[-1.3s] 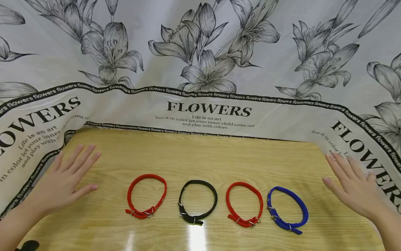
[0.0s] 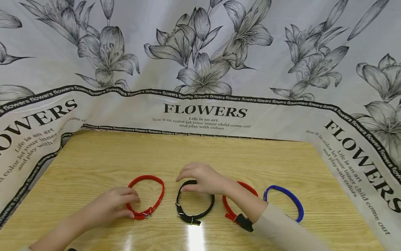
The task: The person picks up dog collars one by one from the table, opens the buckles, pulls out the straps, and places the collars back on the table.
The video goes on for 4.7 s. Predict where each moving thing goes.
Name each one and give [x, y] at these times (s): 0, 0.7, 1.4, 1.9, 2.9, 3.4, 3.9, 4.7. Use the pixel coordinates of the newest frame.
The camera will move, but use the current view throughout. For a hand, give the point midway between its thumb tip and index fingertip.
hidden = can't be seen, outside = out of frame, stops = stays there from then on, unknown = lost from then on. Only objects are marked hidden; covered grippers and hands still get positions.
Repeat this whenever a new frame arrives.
red dog collar: [146, 197] [145, 198] [145, 194] [149, 182] [171, 176] [182, 180] [188, 179] [185, 178]
left hand: [146, 209] [144, 215] [144, 212] [149, 197] [168, 181] [182, 183] [189, 179] [192, 177]
right hand: [186, 185] [153, 215] [156, 208] [163, 190] [191, 177] [205, 177] [197, 176] [196, 172]

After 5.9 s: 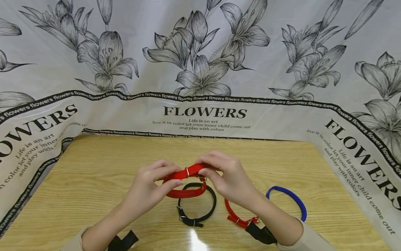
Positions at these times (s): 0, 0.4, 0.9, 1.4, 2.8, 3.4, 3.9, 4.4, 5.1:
red dog collar: [186, 180] [189, 176] [187, 174] [188, 175] [188, 178] [189, 177] [189, 176] [192, 181] [195, 182]
left hand: [190, 179] [188, 175] [182, 172] [178, 170] [184, 173] [182, 171] [180, 169] [185, 174] [187, 175]
right hand: [203, 168] [202, 160] [209, 167] [213, 174] stops

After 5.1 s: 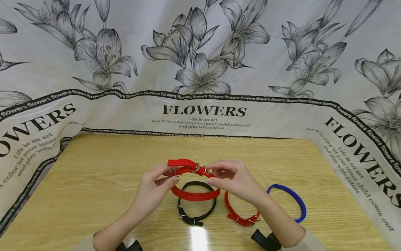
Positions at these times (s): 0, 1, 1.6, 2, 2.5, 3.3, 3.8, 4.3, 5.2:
red dog collar: [195, 181] [195, 186] [195, 186] [196, 185] [194, 186] stops

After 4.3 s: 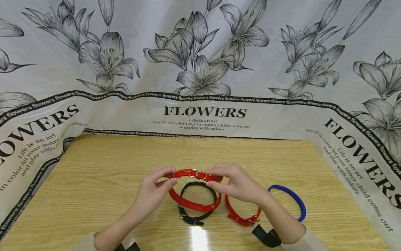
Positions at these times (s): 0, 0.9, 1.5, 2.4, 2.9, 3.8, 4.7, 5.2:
red dog collar: [195, 190] [197, 188] [189, 187] [198, 155] [201, 144] stops
left hand: [185, 177] [185, 173] [168, 163] [155, 136] [159, 134] [162, 138] [156, 137] [149, 135]
right hand: [212, 180] [214, 178] [227, 175] [253, 138] [256, 133] [255, 139] [256, 140] [261, 136]

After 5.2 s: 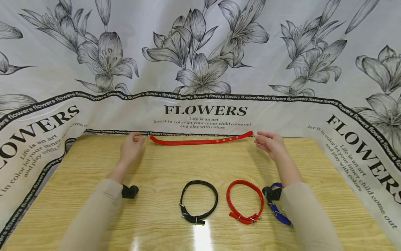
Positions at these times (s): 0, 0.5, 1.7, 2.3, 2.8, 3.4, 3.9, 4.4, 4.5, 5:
black dog collar: [199, 202] [199, 202] [199, 202] [199, 202] [199, 198] [201, 193] stops
left hand: [150, 135] [165, 148] [200, 219] [197, 220] [199, 213] [201, 198] [203, 190] [204, 190] [204, 189] [205, 186]
right hand: [262, 134] [255, 139] [206, 216] [206, 219] [207, 210] [211, 196] [213, 187] [212, 187] [212, 186] [204, 184]

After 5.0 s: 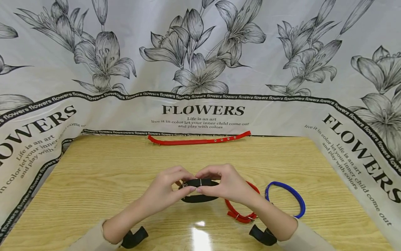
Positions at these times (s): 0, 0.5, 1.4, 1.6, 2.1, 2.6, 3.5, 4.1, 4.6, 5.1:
black dog collar: [200, 190] [200, 189] [204, 186] [203, 185] [195, 182] [192, 180] [189, 179] [189, 184] [190, 187] [190, 188]
left hand: [203, 186] [201, 183] [197, 173] [197, 170] [200, 177] [202, 175] [196, 174] [198, 176] [199, 179] [196, 181]
right hand: [202, 184] [203, 183] [208, 174] [208, 172] [214, 167] [211, 167] [219, 162] [223, 162] [224, 164] [230, 161]

